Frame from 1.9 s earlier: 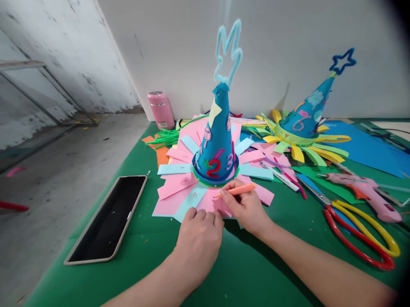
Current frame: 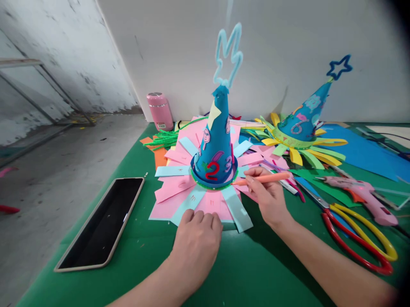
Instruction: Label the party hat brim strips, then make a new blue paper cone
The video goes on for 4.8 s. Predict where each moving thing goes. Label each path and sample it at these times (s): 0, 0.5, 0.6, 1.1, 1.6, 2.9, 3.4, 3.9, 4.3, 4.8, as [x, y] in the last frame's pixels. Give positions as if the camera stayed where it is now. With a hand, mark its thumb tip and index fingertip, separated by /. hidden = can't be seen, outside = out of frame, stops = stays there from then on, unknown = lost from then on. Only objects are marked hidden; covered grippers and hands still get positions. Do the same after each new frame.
orange marker pen: [263, 179] [267, 188] [269, 187] [270, 195] [257, 196] [262, 192] [257, 193] [257, 192] [259, 192] [255, 193]
left hand: [216, 226]/[217, 221] [262, 240]/[248, 220] [257, 234]/[249, 221] [250, 233]/[246, 229] [249, 239]/[246, 223] [250, 237]/[244, 218] stops
right hand: [247, 178]/[246, 179] [255, 184]/[251, 185] [255, 185]/[251, 184] [254, 193]/[246, 189] [244, 194]/[243, 200] [249, 191]/[246, 193] [245, 193]/[246, 198] [246, 192]/[245, 197] [248, 190]/[246, 195] [244, 194]/[243, 199]

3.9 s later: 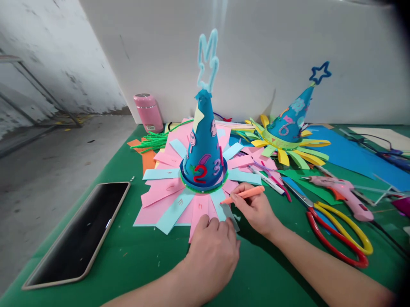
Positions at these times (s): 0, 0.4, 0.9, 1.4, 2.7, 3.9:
orange marker pen: [244, 194] [245, 194] [242, 196] [242, 196] [253, 165] [226, 116]
blue party hat with pink and light blue brim strips: [204, 158] [204, 158] [204, 158] [204, 158] [204, 158] [204, 144]
left hand: [237, 239]/[232, 221] [238, 241]/[233, 221] [238, 241]/[232, 223] [238, 241]/[232, 222] [241, 243]/[232, 228] [240, 264]/[240, 239]
right hand: [233, 195]/[232, 200] [235, 193]/[233, 198] [231, 197]/[230, 202] [231, 197]/[231, 202] [235, 168]/[247, 146] [197, 133]/[215, 100]

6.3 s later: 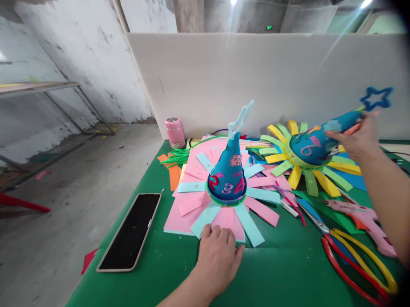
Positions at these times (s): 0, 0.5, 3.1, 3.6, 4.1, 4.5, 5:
orange marker pen: [356, 127] [387, 128] [374, 129] [376, 202] [252, 215] [249, 216] [247, 216]
blue party hat with yellow and green brim strips: [318, 143] [336, 134] [305, 136] stops
left hand: [240, 245]/[232, 243] [240, 244]/[233, 242] [240, 244]/[232, 239] [242, 247]/[233, 239] [240, 248]/[232, 240] [236, 239]/[232, 234] [231, 240]/[231, 234]
right hand: [322, 132]/[353, 111] [352, 113]/outside [328, 128]/[377, 114] [371, 195]/[355, 174] [239, 212]/[237, 215] [238, 213]/[237, 216] [237, 214]/[235, 217]

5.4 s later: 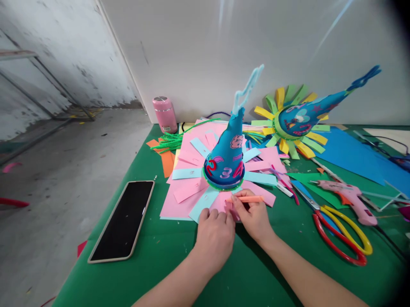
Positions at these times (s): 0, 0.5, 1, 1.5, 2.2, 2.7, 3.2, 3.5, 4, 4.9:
orange marker pen: [246, 200] [246, 199] [245, 198] [245, 199] [261, 195] [267, 194] [267, 194] [266, 194] stops
left hand: [230, 223]/[229, 224] [230, 223]/[229, 223] [231, 224]/[229, 223] [232, 223]/[230, 219] [234, 223]/[231, 212] [234, 221]/[231, 212] [259, 223]/[252, 210] [255, 224]/[248, 213] [257, 227]/[250, 214] [258, 228]/[249, 212]
right hand: [235, 198]/[233, 200] [235, 197]/[234, 201] [234, 198]/[234, 201] [234, 198]/[233, 201] [250, 190]/[247, 191] [258, 189]/[253, 194] [257, 189]/[252, 192] [254, 191]/[251, 193] stops

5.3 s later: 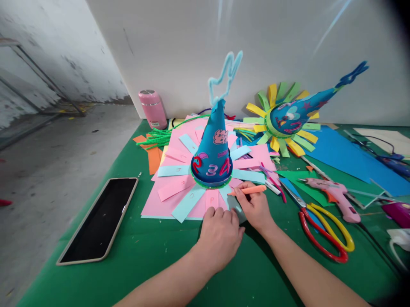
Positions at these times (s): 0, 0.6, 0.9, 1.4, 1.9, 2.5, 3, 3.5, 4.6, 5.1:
orange marker pen: [249, 191] [246, 191] [248, 190] [248, 190] [249, 190] [267, 196] [275, 200] [274, 203] [258, 203] [256, 204]
blue party hat with pink and light blue brim strips: [213, 153] [213, 153] [213, 153] [213, 153] [213, 153] [213, 153] [209, 158] [202, 163] stops
left hand: [242, 228]/[235, 211] [242, 229]/[234, 211] [241, 227]/[233, 211] [242, 228]/[234, 211] [242, 228]/[234, 213] [241, 227]/[234, 220] [229, 233]/[223, 228] [213, 242]/[203, 247] unknown
right hand: [237, 190]/[236, 194] [235, 191]/[233, 194] [236, 190]/[235, 194] [236, 190]/[235, 193] [238, 189]/[239, 195] [254, 188]/[248, 184] [261, 191]/[253, 184] [262, 197]/[252, 191] [246, 199]/[239, 190] [245, 200]/[238, 190]

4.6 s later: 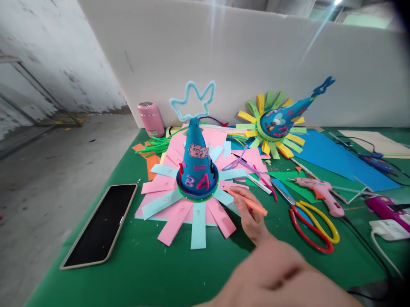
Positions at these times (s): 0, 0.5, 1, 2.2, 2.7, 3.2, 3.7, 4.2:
orange marker pen: [248, 201] [246, 202] [247, 201] [216, 205] [216, 208] [236, 200] [244, 194] [250, 198]
right hand: [238, 198]/[231, 191] [237, 199]/[230, 190] [238, 197]/[231, 191] [206, 207]/[204, 210] [204, 210]/[205, 216] [227, 196]/[224, 195] [234, 189]/[231, 185] [238, 193]/[232, 186]

